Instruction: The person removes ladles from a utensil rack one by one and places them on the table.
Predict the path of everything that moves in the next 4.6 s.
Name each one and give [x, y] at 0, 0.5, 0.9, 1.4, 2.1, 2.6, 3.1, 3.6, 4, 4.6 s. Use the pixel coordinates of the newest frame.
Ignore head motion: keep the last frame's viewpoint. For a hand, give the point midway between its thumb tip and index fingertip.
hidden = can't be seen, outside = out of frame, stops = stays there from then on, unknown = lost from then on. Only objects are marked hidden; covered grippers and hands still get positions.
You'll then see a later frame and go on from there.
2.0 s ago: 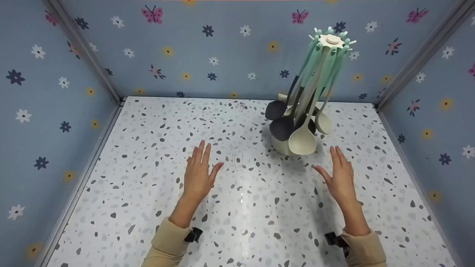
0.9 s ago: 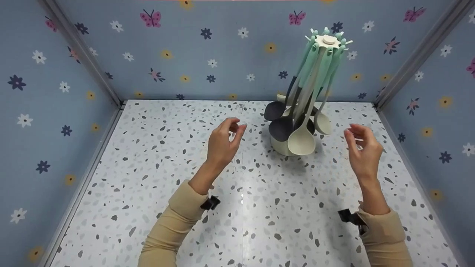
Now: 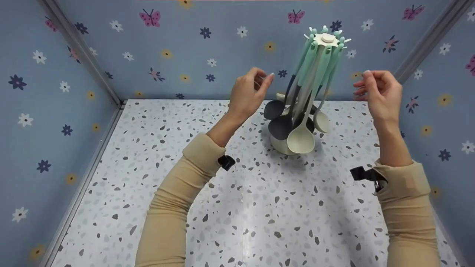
cream utensil rack: [306, 92] [306, 92] [306, 92] [306, 92] [306, 92] [305, 92] [301, 93] [293, 93] [283, 95] [268, 102]
cream ladle with mint handle: [310, 107] [310, 107] [310, 107] [310, 107] [310, 106] [309, 106] [306, 107] [298, 108] [287, 111] [274, 117]
black ladle with mint handle: [294, 102] [294, 102] [294, 102] [294, 102] [294, 102] [293, 102] [289, 102] [282, 104] [272, 105] [259, 111]
black serving spoon with mint handle: [289, 88] [289, 88] [289, 88] [289, 88] [289, 88] [289, 88] [284, 89] [276, 91] [265, 92] [250, 99]
left hand: [265, 75] [285, 48] [296, 42] [296, 38] [298, 37] [295, 37] [288, 38] [281, 40] [268, 43] [253, 49]
right hand: [357, 72] [355, 44] [351, 36] [340, 38] [336, 37] [337, 39] [333, 40] [326, 41] [313, 43] [297, 49]

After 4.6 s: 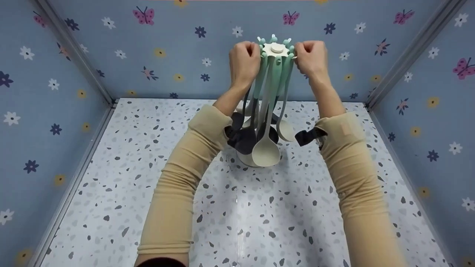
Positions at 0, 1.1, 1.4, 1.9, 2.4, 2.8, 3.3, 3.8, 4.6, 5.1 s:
cream utensil rack: [263, 102] [248, 109] stops
cream ladle with mint handle: [269, 117] [254, 124] stops
black ladle with mint handle: [255, 111] [238, 118] stops
black serving spoon with mint handle: [246, 99] [227, 104] [222, 104] stops
left hand: [249, 49] [227, 57] [226, 58] [226, 58] [227, 58] [226, 59] [230, 70] [238, 108] [248, 134] [249, 135]
right hand: [293, 50] [272, 56] [270, 56] [273, 58] [265, 59] [261, 61] stops

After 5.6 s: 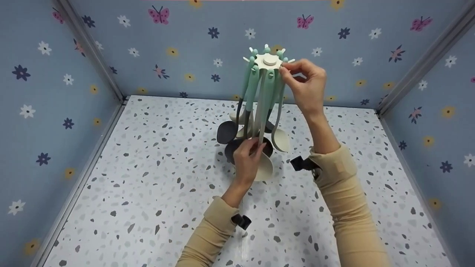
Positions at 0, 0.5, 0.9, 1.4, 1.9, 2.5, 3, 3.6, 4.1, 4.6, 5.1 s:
cream ladle with mint handle: [262, 130] [257, 130] [241, 131] [221, 135] [212, 144] [215, 157] [219, 161] [220, 164] [221, 165] [219, 179] [219, 179]
left hand: [258, 139] [252, 140] [236, 141] [218, 145] [208, 153] [209, 164] [211, 169] [212, 170] [213, 170] [213, 163] [220, 148]

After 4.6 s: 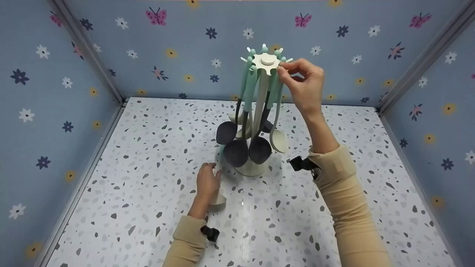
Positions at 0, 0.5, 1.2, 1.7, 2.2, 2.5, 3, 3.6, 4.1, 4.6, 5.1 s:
black ladle with mint handle: [245, 122] [245, 122] [245, 122] [244, 121] [243, 121] [242, 121] [238, 122] [223, 123] [207, 133] [197, 147] [194, 159]
left hand: [213, 164] [220, 148] [237, 133] [240, 130] [239, 130] [238, 130] [237, 131] [222, 134] [206, 143] [195, 156] [190, 167]

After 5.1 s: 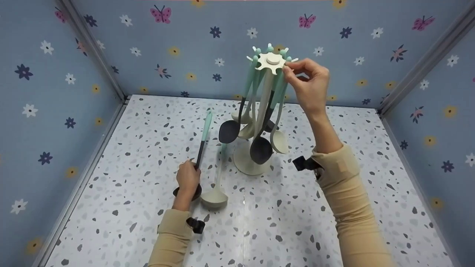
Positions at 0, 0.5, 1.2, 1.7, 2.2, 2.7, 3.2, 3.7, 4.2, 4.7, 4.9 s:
black ladle with mint handle: [200, 156] [199, 164] stops
left hand: [192, 165] [191, 171] [191, 171] [190, 171] [201, 158] [218, 136] [228, 115] [237, 107] [237, 107] [233, 105] [232, 106]

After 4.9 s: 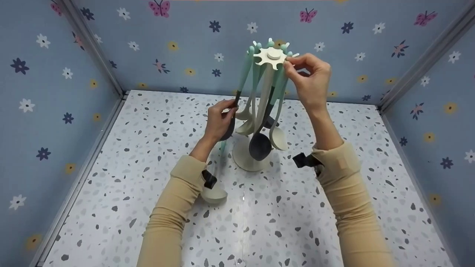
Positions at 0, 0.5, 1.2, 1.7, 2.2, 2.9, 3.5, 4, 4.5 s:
black serving spoon with mint handle: [237, 96] [230, 97] [206, 102] [187, 118] [175, 135] [176, 149] [178, 157] stops
left hand: [232, 101] [226, 100] [200, 107] [181, 121] [169, 136] [169, 152] stops

